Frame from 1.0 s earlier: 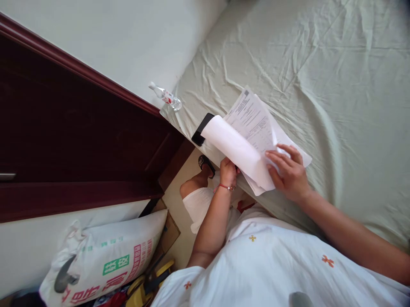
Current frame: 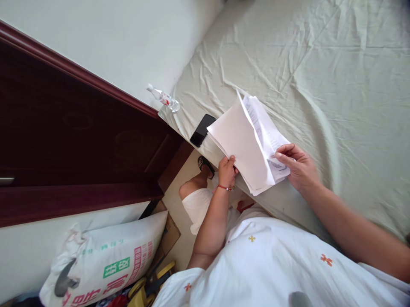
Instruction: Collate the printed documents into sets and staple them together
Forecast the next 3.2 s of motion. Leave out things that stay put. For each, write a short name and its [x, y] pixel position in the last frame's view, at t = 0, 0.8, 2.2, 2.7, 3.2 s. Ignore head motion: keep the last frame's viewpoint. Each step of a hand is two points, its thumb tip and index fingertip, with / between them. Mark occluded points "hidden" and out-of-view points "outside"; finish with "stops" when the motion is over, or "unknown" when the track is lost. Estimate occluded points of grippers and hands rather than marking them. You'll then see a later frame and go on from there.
stack of white printed papers: [250, 143] [253, 145] [240, 158] [240, 159] [260, 146]
right hand: [275, 154]/[279, 153] [273, 159]/[276, 155] [259, 206]/[243, 197] [271, 160]/[267, 155] [291, 149]/[287, 145]

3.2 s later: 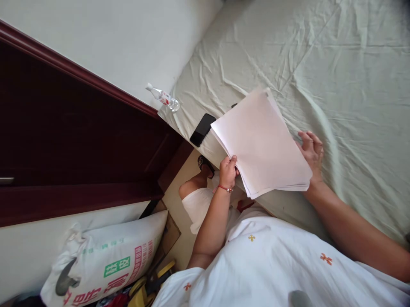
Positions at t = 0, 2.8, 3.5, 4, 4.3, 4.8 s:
stack of white printed papers: [260, 145] [259, 153] [278, 164] [279, 165] [280, 168] [281, 169]
left hand: [238, 152]/[236, 162] [235, 157]/[235, 163] [249, 157]/[255, 158] [250, 158]/[252, 156] stops
right hand: [291, 148]/[287, 144] [282, 159]/[275, 163] [277, 105]/[267, 97] [266, 121]/[259, 118] [264, 122]/[265, 128] [255, 120]/[249, 120]

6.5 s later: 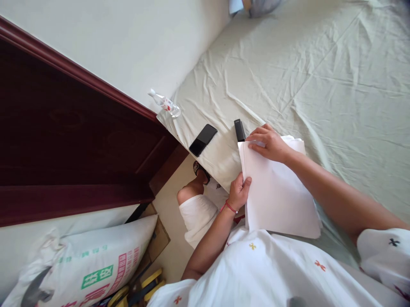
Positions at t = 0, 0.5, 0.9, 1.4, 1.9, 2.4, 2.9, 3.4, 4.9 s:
stack of white printed papers: [278, 188] [279, 188] [279, 189] [279, 188] [278, 184] [281, 187] [281, 189] [281, 190] [265, 173]
left hand: [250, 178]/[251, 176] [251, 177]/[251, 176] [251, 177]/[251, 176] [251, 177]/[251, 177] [251, 177]/[251, 176] [253, 181]/[254, 175] [253, 164]/[252, 163] [252, 161]/[253, 163] [234, 158]/[235, 154]
right hand: [249, 145]/[244, 143] [251, 143]/[247, 146] [251, 143]/[249, 147] [251, 143]/[248, 146] [243, 143]/[241, 147] [252, 147]/[248, 143] [248, 150]/[239, 144] [243, 151]/[241, 153] [276, 163]/[275, 163]

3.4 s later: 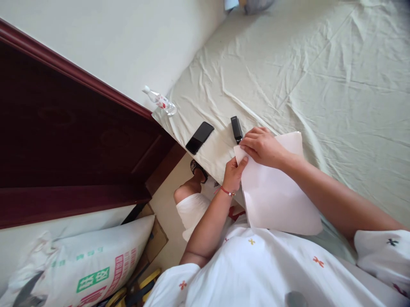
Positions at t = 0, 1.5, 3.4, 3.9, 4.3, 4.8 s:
stack of white printed papers: [277, 185] [262, 169] [262, 173] stops
left hand: [248, 157]/[250, 159] [231, 155]/[232, 152] [234, 156]/[233, 152] stops
right hand: [239, 148]/[238, 150] [272, 159]/[271, 160] [274, 158]/[274, 163] [273, 158]/[277, 163] stops

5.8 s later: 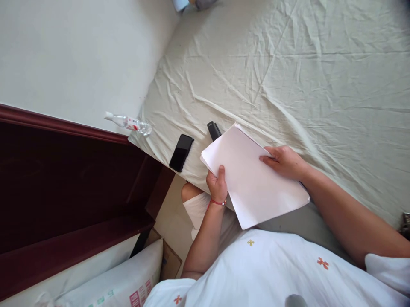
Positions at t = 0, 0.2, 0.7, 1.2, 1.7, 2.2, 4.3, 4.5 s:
stack of white printed papers: [253, 177] [253, 177] [252, 177] [252, 174] [253, 177] [252, 177] [272, 190] [265, 184]
left hand: [221, 165]/[221, 162] [222, 166]/[221, 162] [221, 165]/[221, 161] [222, 165]/[221, 160] [222, 165]/[221, 161] [222, 165]/[220, 160] [231, 176]/[230, 158] [229, 175]/[231, 156]
right hand: [261, 158]/[270, 162] [261, 158]/[269, 162] [261, 158]/[269, 162] [261, 158]/[263, 161] [262, 158]/[267, 163] [262, 158]/[268, 162] [279, 176]/[277, 177] [282, 189]/[279, 190]

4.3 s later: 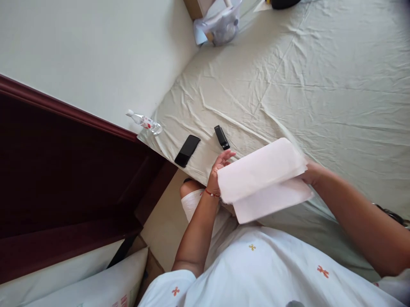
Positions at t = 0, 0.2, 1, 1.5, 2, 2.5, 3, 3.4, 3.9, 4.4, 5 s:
stack of white printed papers: [266, 179] [261, 175] [270, 183] [265, 172] [267, 172] [266, 168] [268, 168] [266, 168] [266, 182] [258, 178] [259, 172]
left hand: [232, 166]/[232, 153] [231, 166]/[233, 153] [227, 153]/[226, 154] [223, 150]/[216, 148] [221, 148]/[216, 146] [216, 149]/[215, 138] [216, 151]/[226, 142] [219, 150]/[226, 141] [235, 179]/[236, 182] [231, 177]/[228, 186] [231, 182]/[233, 176]
right hand: [271, 166]/[270, 171] [274, 177]/[272, 182] [272, 159]/[270, 164] [268, 151]/[268, 153] [268, 150]/[268, 152] [269, 148]/[267, 149] [268, 147]/[267, 148] [269, 149]/[268, 151] [275, 164]/[276, 167] [271, 161]/[275, 162] [279, 162]/[279, 163]

